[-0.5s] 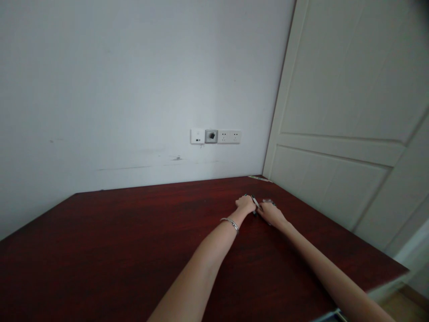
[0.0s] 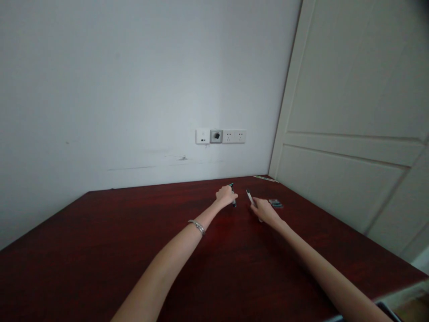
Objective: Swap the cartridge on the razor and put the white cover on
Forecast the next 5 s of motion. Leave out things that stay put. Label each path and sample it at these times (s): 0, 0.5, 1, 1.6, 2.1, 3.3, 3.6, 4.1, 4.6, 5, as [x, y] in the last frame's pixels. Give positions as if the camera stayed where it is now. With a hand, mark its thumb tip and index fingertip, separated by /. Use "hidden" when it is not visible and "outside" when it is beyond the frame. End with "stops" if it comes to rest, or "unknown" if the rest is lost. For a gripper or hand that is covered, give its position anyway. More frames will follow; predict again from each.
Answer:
silver and black razor handle: [233, 197] [181, 212] [171, 217] [173, 218] stops
white toothbrush: [253, 204] [197, 210] [186, 218] stops
clear pack of razor cartridges: [276, 204] [276, 204] [276, 204] [276, 204] hidden [261, 201] [222, 203] [196, 211] stops
dark razor cartridge: [231, 186] [180, 200] [171, 205] [173, 205] [176, 204] stops
left hand: [235, 197]/[231, 194] [184, 211]/[180, 208] [174, 216]/[171, 213] [177, 217]/[173, 214] [178, 215]/[173, 217] stops
right hand: [252, 205]/[251, 206] [197, 210]/[198, 212] [185, 218]/[186, 219] [183, 216]/[188, 218] [260, 196]/[261, 191] [262, 205]/[259, 196] [225, 207]/[222, 196] [198, 215]/[195, 204] [196, 210]/[195, 204] [183, 222]/[190, 224]

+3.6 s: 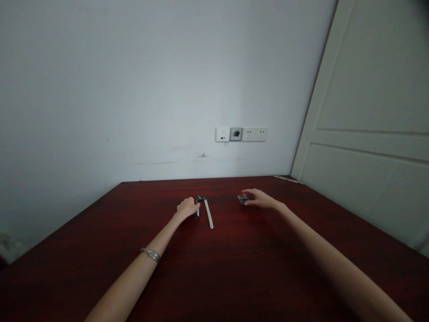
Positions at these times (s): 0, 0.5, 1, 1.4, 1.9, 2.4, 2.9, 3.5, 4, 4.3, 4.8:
clear pack of razor cartridges: [243, 199] [217, 205] stops
left hand: [199, 204]/[195, 208] [198, 206]/[195, 208] [198, 206]/[196, 208] [198, 206]/[196, 208] [199, 205]/[196, 208] [199, 206]/[196, 209] [199, 206]/[197, 211] [199, 206]/[196, 210] [200, 208]/[196, 211] [193, 203]/[190, 208] [188, 203]/[185, 207]
right hand: [246, 204]/[242, 193] [219, 209]/[216, 198] [217, 205]/[216, 199] [206, 214]/[212, 217] [208, 216]/[212, 217] [214, 205]/[216, 203] [219, 208]/[218, 197] [220, 210]/[217, 199] [228, 197]/[225, 195] [239, 200]/[233, 196] [240, 202]/[235, 197]

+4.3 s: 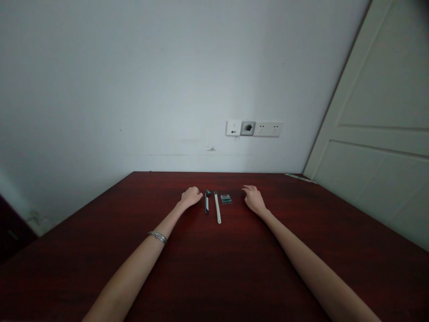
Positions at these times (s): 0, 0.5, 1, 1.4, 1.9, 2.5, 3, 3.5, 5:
silver and black razor handle: [207, 204] [207, 204] [207, 204] [207, 204] [207, 203] [219, 186] [228, 193] [232, 192] [226, 203]
dark razor cartridge: [208, 192] [208, 192] [208, 192] [208, 192] [209, 192] [222, 172] [233, 177] [230, 177] [221, 186]
left hand: [201, 194]/[198, 199] [196, 194]/[193, 198] [196, 195]/[193, 199] [206, 195]/[199, 202] [208, 205]/[205, 203] [222, 188]/[219, 195] [228, 195]/[226, 203] [215, 172]/[223, 177] [222, 177]/[233, 181]
right hand: [248, 195]/[242, 190] [248, 197]/[243, 192] [249, 197]/[243, 192] [248, 197]/[242, 193] [247, 197]/[242, 193] [236, 185]/[232, 184] [231, 186]/[227, 186] [230, 181]/[228, 186] [221, 188]/[223, 201]

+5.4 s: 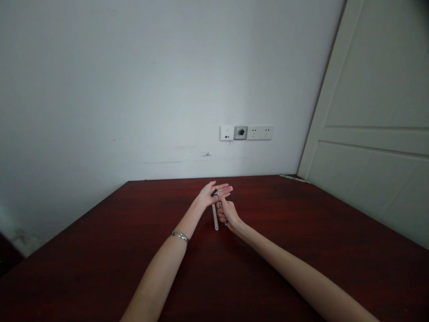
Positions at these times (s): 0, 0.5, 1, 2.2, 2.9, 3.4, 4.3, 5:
silver and black razor handle: [222, 207] [224, 203] [224, 205] [227, 191] [210, 184] stops
white toothbrush: [215, 216] [215, 216] [215, 216] [215, 216] [215, 216] [216, 213] [231, 175] [227, 178]
dark razor cartridge: [215, 192] [206, 198] [196, 205] stops
left hand: [217, 182]/[228, 186] [200, 187]/[205, 188] [200, 189]/[203, 192] [226, 203]/[228, 200] [215, 189]/[215, 192] [215, 190]/[214, 194] [208, 186]/[212, 184] [212, 187]/[214, 185]

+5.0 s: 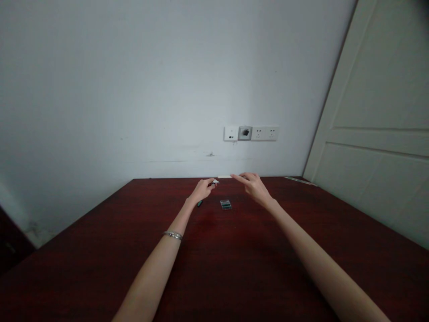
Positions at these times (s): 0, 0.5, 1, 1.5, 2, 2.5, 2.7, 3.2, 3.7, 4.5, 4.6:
right hand: [246, 183]/[232, 176] [244, 184]/[229, 178] [243, 184]/[228, 178] [242, 185]/[227, 179] [243, 185]/[227, 178] [243, 185]/[227, 177] [247, 184]/[232, 177] [246, 184]/[231, 176] [247, 184]/[233, 176] [238, 183]/[234, 171] [236, 183]/[232, 174]

